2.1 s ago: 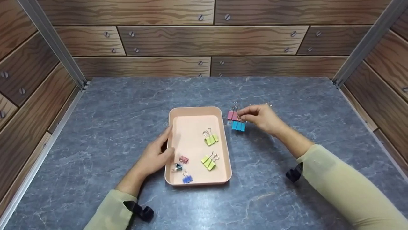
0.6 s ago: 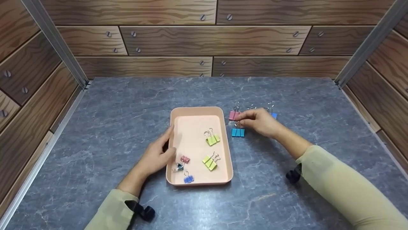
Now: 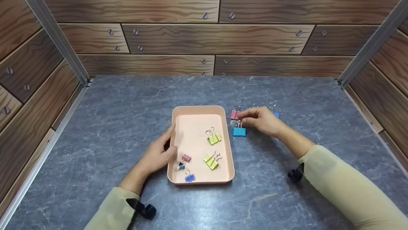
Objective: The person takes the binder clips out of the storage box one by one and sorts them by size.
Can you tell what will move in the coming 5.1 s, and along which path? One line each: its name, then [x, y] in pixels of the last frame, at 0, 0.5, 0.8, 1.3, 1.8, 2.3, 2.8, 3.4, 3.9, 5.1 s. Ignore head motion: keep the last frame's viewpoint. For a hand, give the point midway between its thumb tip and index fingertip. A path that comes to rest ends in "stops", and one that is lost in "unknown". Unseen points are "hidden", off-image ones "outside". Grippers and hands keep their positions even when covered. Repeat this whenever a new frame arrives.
medium yellow-green binder clip: [212, 162] [212, 162] [212, 162] [212, 162] [212, 162] [212, 162] [211, 161] [212, 161] [213, 161] [225, 135]
right hand: [245, 122] [243, 116] [232, 124] [222, 143] [220, 151] [219, 157] [220, 157] [219, 157] [218, 155] [231, 130]

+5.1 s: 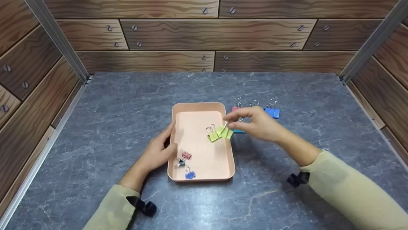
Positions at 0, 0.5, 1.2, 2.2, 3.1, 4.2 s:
medium yellow-green binder clip: [225, 132] [242, 122] [258, 120] [257, 127] [257, 129] [257, 132]
right hand: [232, 127] [247, 116] [263, 115] [262, 122] [261, 123] [264, 119]

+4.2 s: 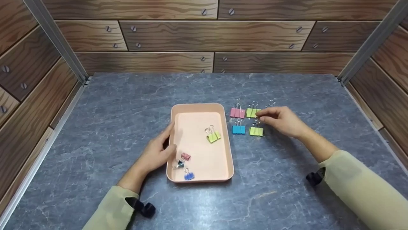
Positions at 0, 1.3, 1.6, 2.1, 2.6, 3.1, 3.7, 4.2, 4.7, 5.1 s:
medium yellow-green binder clip: [213, 136] [213, 136] [213, 136] [213, 136] [213, 136] [214, 136] [212, 132] [221, 120] [245, 115] [263, 118]
right hand: [262, 120] [227, 117] [220, 119] [216, 127] [215, 130] [215, 130] [214, 126] [225, 115] [249, 109] [268, 111]

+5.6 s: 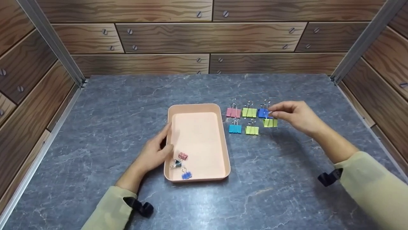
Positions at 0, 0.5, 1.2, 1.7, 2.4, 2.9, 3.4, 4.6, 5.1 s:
medium yellow-green binder clip: [270, 123] [273, 127] [271, 131] stops
right hand: [275, 116] [278, 120] [275, 124] [274, 124] [278, 122] [276, 113] [243, 120] [195, 164] [193, 172]

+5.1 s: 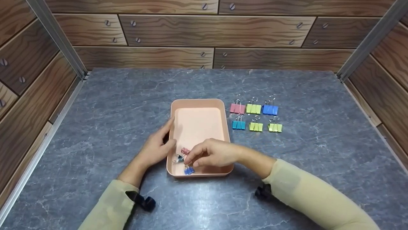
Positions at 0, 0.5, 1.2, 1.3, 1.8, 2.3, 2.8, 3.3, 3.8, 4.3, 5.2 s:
small blue binder clip: [189, 171] [189, 171] [189, 170] [190, 168] [201, 148] [223, 134] [238, 131] [244, 134] [244, 140] [243, 143] [241, 144]
right hand: [196, 167] [197, 169] [197, 167] [197, 165] [207, 146] [230, 132] [246, 130] [251, 133] [249, 139] [248, 141] [247, 142]

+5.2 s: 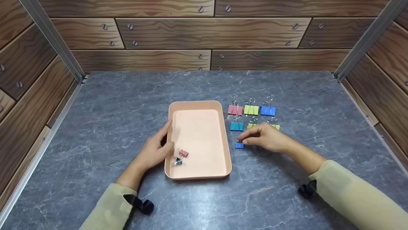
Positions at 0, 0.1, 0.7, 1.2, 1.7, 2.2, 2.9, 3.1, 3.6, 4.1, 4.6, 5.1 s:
small pink binder clip: [184, 153] [184, 153] [184, 153] [184, 153] [184, 153] [184, 153] [185, 159] [185, 160] [186, 163] [189, 164] [189, 162] [193, 152]
right hand: [245, 143] [245, 142] [243, 134] [211, 140] [192, 148] [187, 154] [190, 161] [191, 162] [193, 165] [197, 168] [197, 167] [199, 157]

